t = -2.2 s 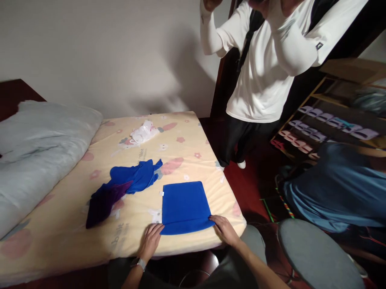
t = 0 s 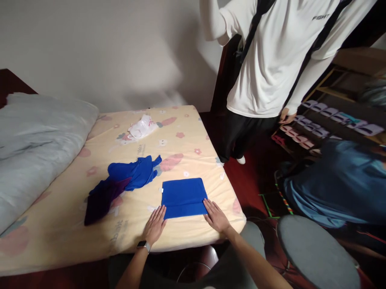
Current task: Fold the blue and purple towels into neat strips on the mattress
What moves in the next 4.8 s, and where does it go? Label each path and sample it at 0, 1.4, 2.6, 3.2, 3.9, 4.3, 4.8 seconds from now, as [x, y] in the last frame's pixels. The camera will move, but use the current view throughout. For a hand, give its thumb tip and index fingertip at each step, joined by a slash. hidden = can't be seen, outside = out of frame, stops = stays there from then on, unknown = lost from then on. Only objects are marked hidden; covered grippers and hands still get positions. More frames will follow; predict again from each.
left hand: [166, 221]/[167, 207] [161, 211]/[161, 205] [164, 216]/[169, 207] [164, 218]/[166, 212] [169, 207]/[172, 198] [175, 207]/[179, 197] [164, 203]/[169, 195]
right hand: [206, 215]/[202, 201] [210, 204]/[207, 198] [209, 210]/[203, 199] [212, 212]/[207, 206] [208, 200]/[205, 193] [198, 207]/[192, 195] [206, 200]/[201, 192]

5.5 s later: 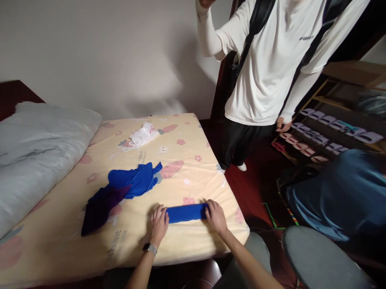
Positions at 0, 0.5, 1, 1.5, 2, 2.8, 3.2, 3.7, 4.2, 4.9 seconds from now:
blue towel: [186, 213] [186, 213] [188, 212] [187, 212] [190, 180] [187, 216] [185, 215] [187, 211] [185, 214] [190, 218]
left hand: [168, 213]/[170, 205] [170, 222]/[170, 209] [148, 215]/[151, 217] [168, 213]/[166, 217] [173, 179]/[171, 179] [181, 226]/[181, 216] [184, 224]/[184, 217] [182, 228]/[176, 213] [183, 224]/[182, 218] [185, 228]/[182, 215]
right hand: [206, 208]/[203, 199] [204, 214]/[201, 202] [218, 207]/[215, 207] [208, 207]/[210, 212] [210, 174]/[211, 178] [191, 215]/[184, 206] [186, 214]/[180, 203] [191, 219]/[189, 190] [187, 216]/[182, 204] [191, 223]/[183, 202]

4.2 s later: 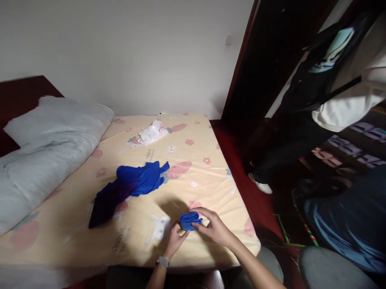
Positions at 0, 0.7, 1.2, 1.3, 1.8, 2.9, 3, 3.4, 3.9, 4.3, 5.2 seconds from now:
blue towel: [191, 221] [196, 225] [201, 193] [204, 184] [213, 175] stops
blue towel: [150, 177] [150, 177] [150, 177] [150, 177] [150, 177] [177, 225] [182, 230] [192, 242] [197, 236] [197, 252] [189, 225]
left hand: [188, 230]/[187, 223] [189, 234]/[187, 220] [180, 201]/[177, 196] [184, 187]/[180, 184] [175, 193]/[176, 192] [172, 239]/[176, 236] [171, 236]/[175, 232] [162, 252]/[160, 241] [126, 243]/[114, 243] [103, 240]/[101, 235] [140, 194]/[141, 194]
right hand: [194, 225]/[190, 211] [198, 233]/[191, 209] [221, 182]/[221, 180] [226, 175]/[225, 174] [230, 179]/[232, 178] [187, 240]/[185, 237] [188, 246]/[189, 240] [225, 236]/[227, 237] [270, 241]/[278, 243] [279, 241]/[279, 239] [227, 189]/[230, 189]

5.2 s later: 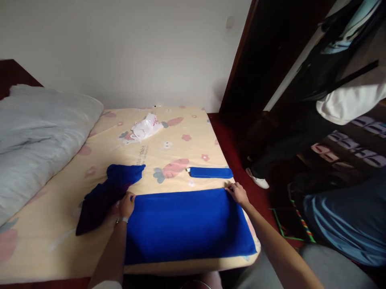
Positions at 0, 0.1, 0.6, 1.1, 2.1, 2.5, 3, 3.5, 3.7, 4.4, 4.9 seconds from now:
blue towel: [186, 226] [187, 226] [182, 224] [183, 225] [177, 226] [163, 227] [156, 236] [155, 231] [150, 229] [184, 278] [192, 231]
left hand: [133, 196]/[134, 195] [129, 202]/[128, 196] [142, 209]/[138, 200] [143, 222]/[139, 211] [224, 244]/[228, 243] [150, 256]/[152, 250] [112, 265]/[115, 268] unknown
right hand: [226, 188]/[229, 188] [232, 189]/[234, 187] [206, 212]/[204, 200] [231, 195]/[233, 187] [224, 185]/[216, 183] [160, 188]/[158, 188] [130, 200]/[127, 201] [129, 197]/[129, 198] [142, 191]/[143, 190] outside/[275, 286] [210, 190]/[210, 191]

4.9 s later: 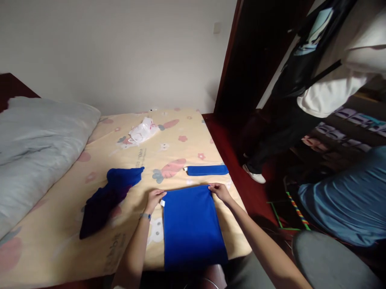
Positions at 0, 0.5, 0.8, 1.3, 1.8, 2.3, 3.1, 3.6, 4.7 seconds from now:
blue towel: [192, 226] [190, 216] [189, 214] [190, 218] [190, 219] [191, 218] [190, 215] stops
left hand: [168, 192]/[165, 193] [168, 182]/[166, 183] [183, 226]/[186, 213] [168, 256]/[169, 242] [168, 252]/[166, 245] [165, 258]/[170, 249] [164, 251]/[168, 244] [164, 234]/[166, 230] [167, 232]/[167, 223]
right hand: [206, 186]/[207, 187] [207, 180]/[206, 177] [198, 214]/[193, 202] [218, 256]/[212, 237] [223, 240]/[221, 234] [223, 253]/[216, 247] [222, 242]/[218, 238] [221, 227]/[217, 225] [220, 227]/[218, 220]

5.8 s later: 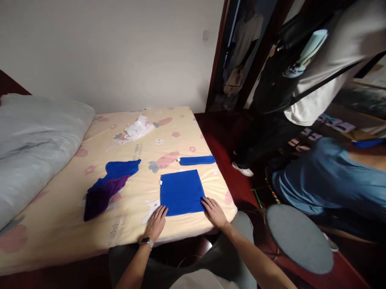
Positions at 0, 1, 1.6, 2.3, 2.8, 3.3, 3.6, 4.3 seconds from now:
left hand: [162, 217]/[168, 207] [161, 207]/[162, 205] [174, 211]/[179, 200] [168, 213]/[165, 201] [160, 212]/[165, 204] [160, 207]/[161, 205] [160, 199]/[161, 197] [178, 203]/[181, 193]
right hand: [208, 210]/[201, 201] [205, 197]/[204, 197] [197, 202]/[194, 194] [200, 206]/[197, 194] [204, 201]/[199, 195] [205, 200]/[204, 202] [203, 193]/[203, 196] [187, 202]/[183, 193]

